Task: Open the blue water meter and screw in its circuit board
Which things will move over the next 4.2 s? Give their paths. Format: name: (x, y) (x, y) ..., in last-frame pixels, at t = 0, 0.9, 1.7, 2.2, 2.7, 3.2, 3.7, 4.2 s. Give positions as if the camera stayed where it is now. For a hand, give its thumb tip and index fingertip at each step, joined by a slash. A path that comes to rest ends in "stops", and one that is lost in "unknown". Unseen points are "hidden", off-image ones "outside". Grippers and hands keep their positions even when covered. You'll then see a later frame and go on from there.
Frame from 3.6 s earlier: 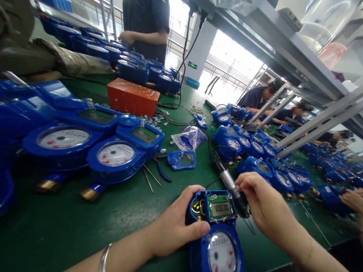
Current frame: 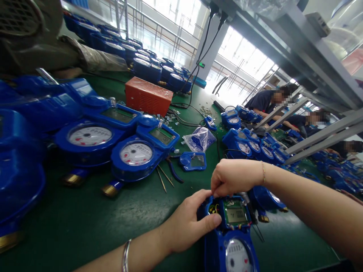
blue water meter with exposed circuit board: (231, 235) (232, 236) (232, 237) (232, 238) (232, 235) (234, 232) (240, 233) (239, 230)
left hand: (222, 219)/(223, 195) (223, 219)/(223, 195) (223, 220)/(222, 197) (223, 221)/(222, 198) (222, 217)/(222, 198) (219, 212)/(218, 188) (233, 223)/(229, 191) (233, 230)/(237, 193)
right hand: (217, 196)/(217, 198) (223, 196)/(225, 195) (225, 195)/(225, 201) (223, 194)/(224, 198) (217, 178)/(219, 176) (242, 187)/(234, 175) (255, 228)/(239, 190) (252, 229)/(240, 195)

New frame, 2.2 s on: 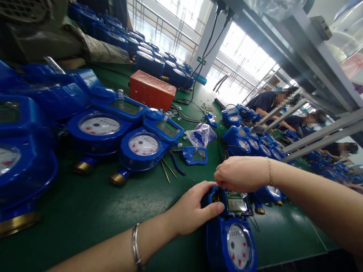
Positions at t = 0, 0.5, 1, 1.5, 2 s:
blue water meter with exposed circuit board: (232, 223) (233, 221) (233, 219) (240, 219) (239, 216)
left hand: (225, 208)/(223, 188) (224, 204)/(223, 188) (221, 200)/(219, 180) (233, 210)/(230, 182) (233, 217)/(237, 184)
right hand: (224, 185)/(225, 188) (218, 171)/(219, 170) (242, 178)/(234, 169) (253, 214)/(239, 182) (251, 215)/(240, 186)

